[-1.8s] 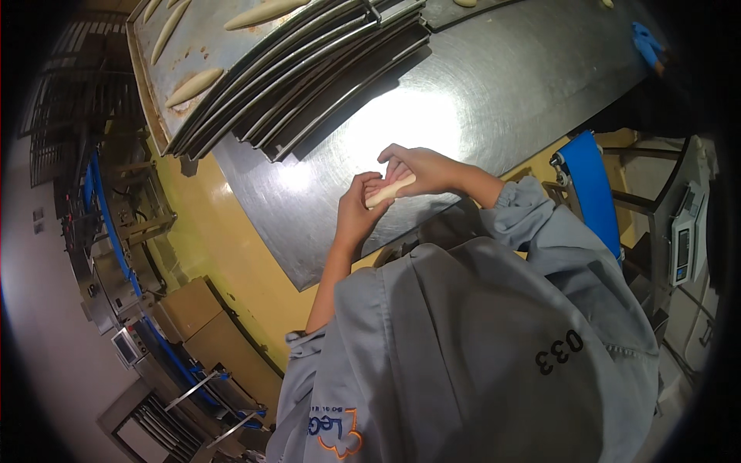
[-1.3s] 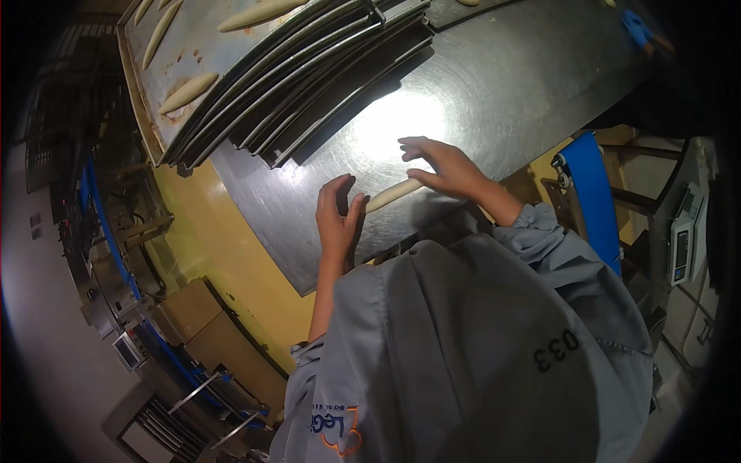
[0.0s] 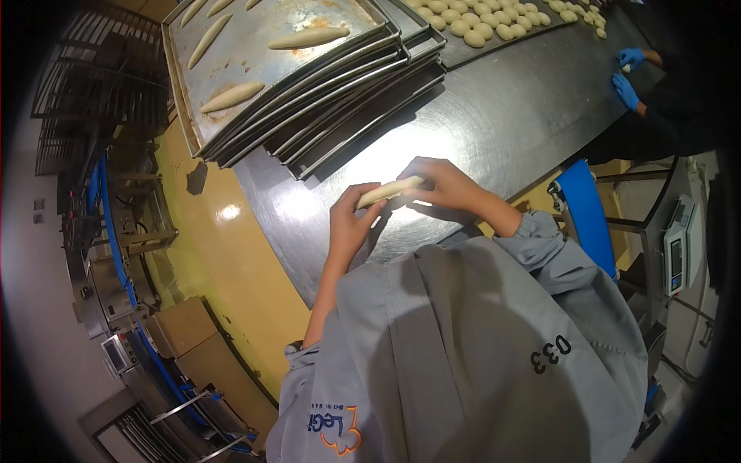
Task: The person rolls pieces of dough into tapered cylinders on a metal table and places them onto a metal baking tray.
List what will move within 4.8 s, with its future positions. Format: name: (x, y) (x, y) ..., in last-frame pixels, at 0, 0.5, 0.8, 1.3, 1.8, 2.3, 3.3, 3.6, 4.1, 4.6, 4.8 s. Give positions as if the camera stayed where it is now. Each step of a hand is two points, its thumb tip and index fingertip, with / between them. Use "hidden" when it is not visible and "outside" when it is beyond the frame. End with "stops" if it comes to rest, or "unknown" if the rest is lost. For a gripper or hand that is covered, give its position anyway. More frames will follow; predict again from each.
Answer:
tapered dough roll: (390, 190) (391, 209) (396, 214) (394, 212) (401, 211) (399, 208) (401, 214) (306, 108) (246, 32) stops
left hand: (383, 201)/(378, 188) (392, 219)/(388, 205) (395, 221)/(391, 205) (394, 228)/(386, 199) (396, 246)/(386, 213) (387, 227)/(377, 204) (386, 229)/(386, 211) (294, 143)/(290, 109) (242, 60)/(236, 44) (233, 59)/(228, 52) (229, 62)/(227, 60)
right hand: (407, 194)/(404, 183) (406, 216)/(398, 204) (406, 219)/(398, 205) (411, 224)/(394, 200) (421, 234)/(400, 207) (422, 205)/(411, 191) (428, 208)/(400, 176) (357, 117)/(316, 79) (284, 24)/(262, 13) (294, 18)/(281, 12) (301, 15)/(291, 10)

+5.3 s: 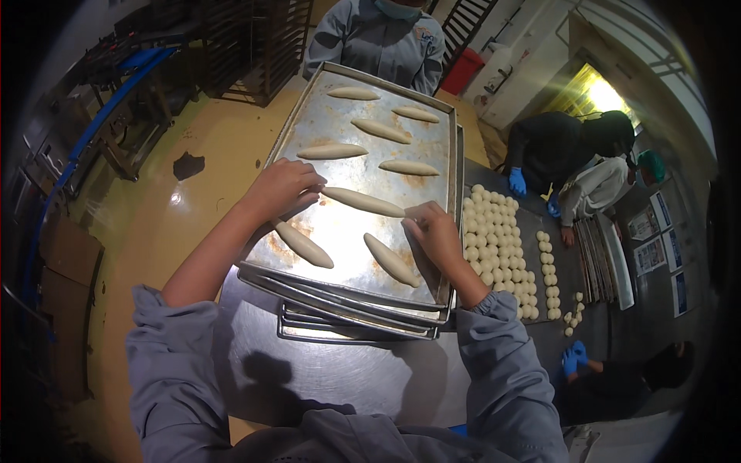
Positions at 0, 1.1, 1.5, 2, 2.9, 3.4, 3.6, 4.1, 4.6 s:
tapered dough roll: (302, 243) (302, 243) (302, 243) (302, 243) (302, 243) (300, 236) (312, 234) (307, 227) (279, 142)
left hand: (315, 196)/(314, 189) (364, 251)/(372, 244) (361, 241)/(371, 234) (348, 232)/(354, 227) (273, 228)/(287, 215) (286, 242)/(305, 222) (302, 246)/(312, 233) (282, 245)/(290, 208) (265, 386)/(250, 362)
right hand: (407, 222)/(408, 216) (402, 281)/(410, 246) (410, 279)/(414, 265) (414, 284)/(418, 274) (433, 313)/(441, 296) (342, 291)/(347, 278) (318, 248)/(330, 231) (337, 270)/(348, 259) (450, 365)/(453, 362)

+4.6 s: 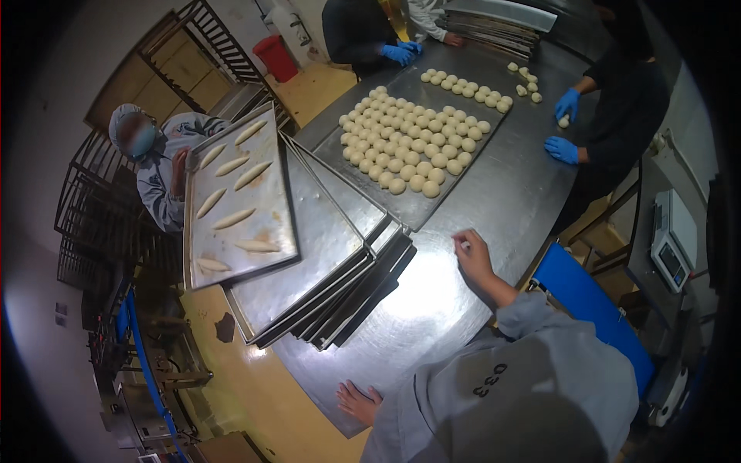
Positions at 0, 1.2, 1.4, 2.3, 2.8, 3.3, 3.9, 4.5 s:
pale dough piece: (397, 185) (405, 210) (424, 274) (397, 335) (401, 337) (403, 340) (403, 341) (425, 372)
left hand: (371, 389)/(346, 383) (362, 376)/(343, 374) (392, 328)/(391, 318) (390, 342)/(386, 335) (383, 365)/(384, 351) (414, 363)/(407, 345) (393, 337)/(388, 327) (426, 377)/(414, 361)
right hand: (454, 243)/(453, 238) (407, 215)/(389, 211) (432, 282)/(407, 269) (408, 326)/(403, 318) (437, 326)/(425, 320) (421, 352)/(411, 346) (400, 332)/(394, 321) (432, 373)/(417, 357)

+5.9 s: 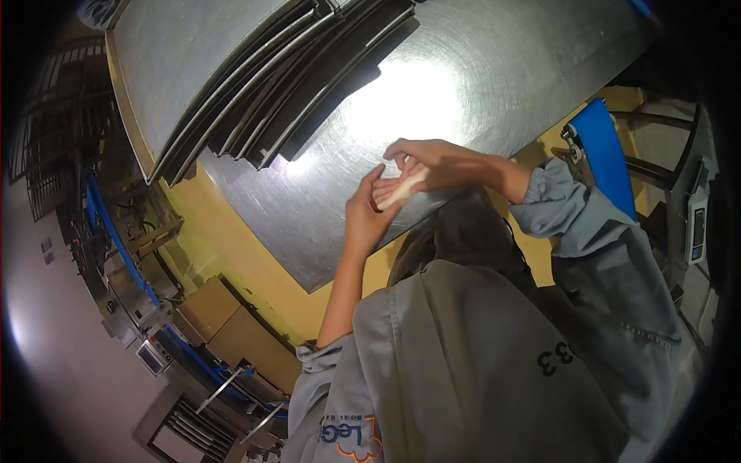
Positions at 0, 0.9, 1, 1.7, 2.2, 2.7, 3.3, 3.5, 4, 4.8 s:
pale dough piece: (403, 189) (385, 157) (381, 144) (384, 160) (394, 168) (388, 166) (387, 167) (385, 176) (390, 166) (393, 158)
left hand: (403, 200)/(382, 164) (370, 171)/(366, 161) (368, 165)/(362, 154) (385, 170)/(365, 145) (381, 179)/(367, 159) (374, 182)/(356, 148) (373, 179)/(371, 163) (366, 173)/(376, 173) (374, 182)/(372, 165) (365, 184)/(359, 176)
right hand: (412, 190)/(390, 159) (399, 151)/(391, 143) (398, 145)/(386, 137) (391, 165)/(363, 127) (401, 160)/(376, 128) (402, 170)/(375, 135) (401, 160)/(380, 142) (397, 166)/(394, 172) (408, 156)/(399, 155) (430, 145)/(419, 131)

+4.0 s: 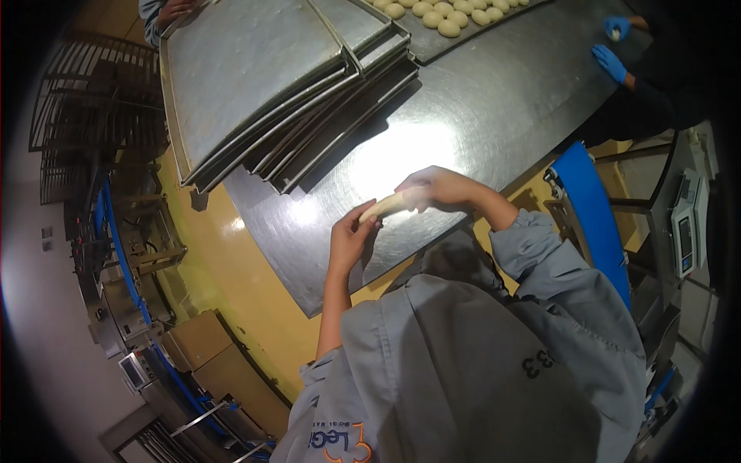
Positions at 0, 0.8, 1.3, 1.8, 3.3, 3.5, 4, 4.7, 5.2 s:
pale dough piece: (390, 204) (394, 198) (395, 198) (392, 199) (226, 111) (227, 116) stops
left hand: (376, 217)/(375, 204) (368, 220)/(364, 213) (362, 230)/(361, 218) (376, 232)/(358, 200) (203, 125)/(202, 123) (204, 129)/(203, 126) (201, 135)/(202, 127) (212, 120)/(206, 99) (211, 142)/(196, 116)
right hand: (405, 194)/(398, 195) (425, 187)/(416, 175) (436, 189)/(424, 176) (423, 197)/(403, 165) (256, 107)/(241, 92) (260, 110)/(252, 99) (262, 106)/(253, 94) (296, 90)/(284, 73) (463, 138)/(457, 122)

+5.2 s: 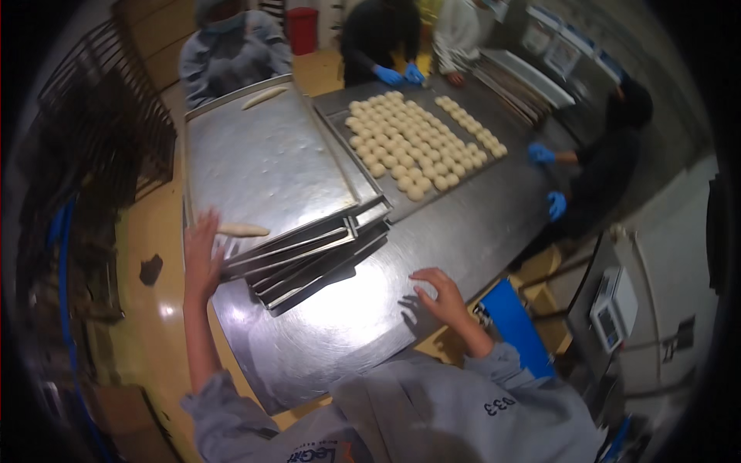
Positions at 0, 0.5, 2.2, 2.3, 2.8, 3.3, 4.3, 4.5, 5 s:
pale dough piece: (416, 193) (416, 193) (365, 318) (363, 322) (358, 316) (357, 315) (359, 321) stops
left hand: (228, 247)/(219, 217) (332, 364)/(325, 345) (354, 327)/(354, 317) (358, 330)/(356, 320) (351, 322)/(348, 312) (342, 331)/(344, 324) (365, 349)/(362, 332) (352, 342)/(351, 327) (352, 325)/(346, 304)
right hand: (417, 288)/(414, 276) (385, 192)/(395, 174) (365, 325)/(359, 310) (363, 329)/(358, 315) (365, 314)/(363, 305) (381, 319)/(372, 310) (382, 340)/(368, 330) (385, 322)/(370, 311) (361, 326)/(353, 301)

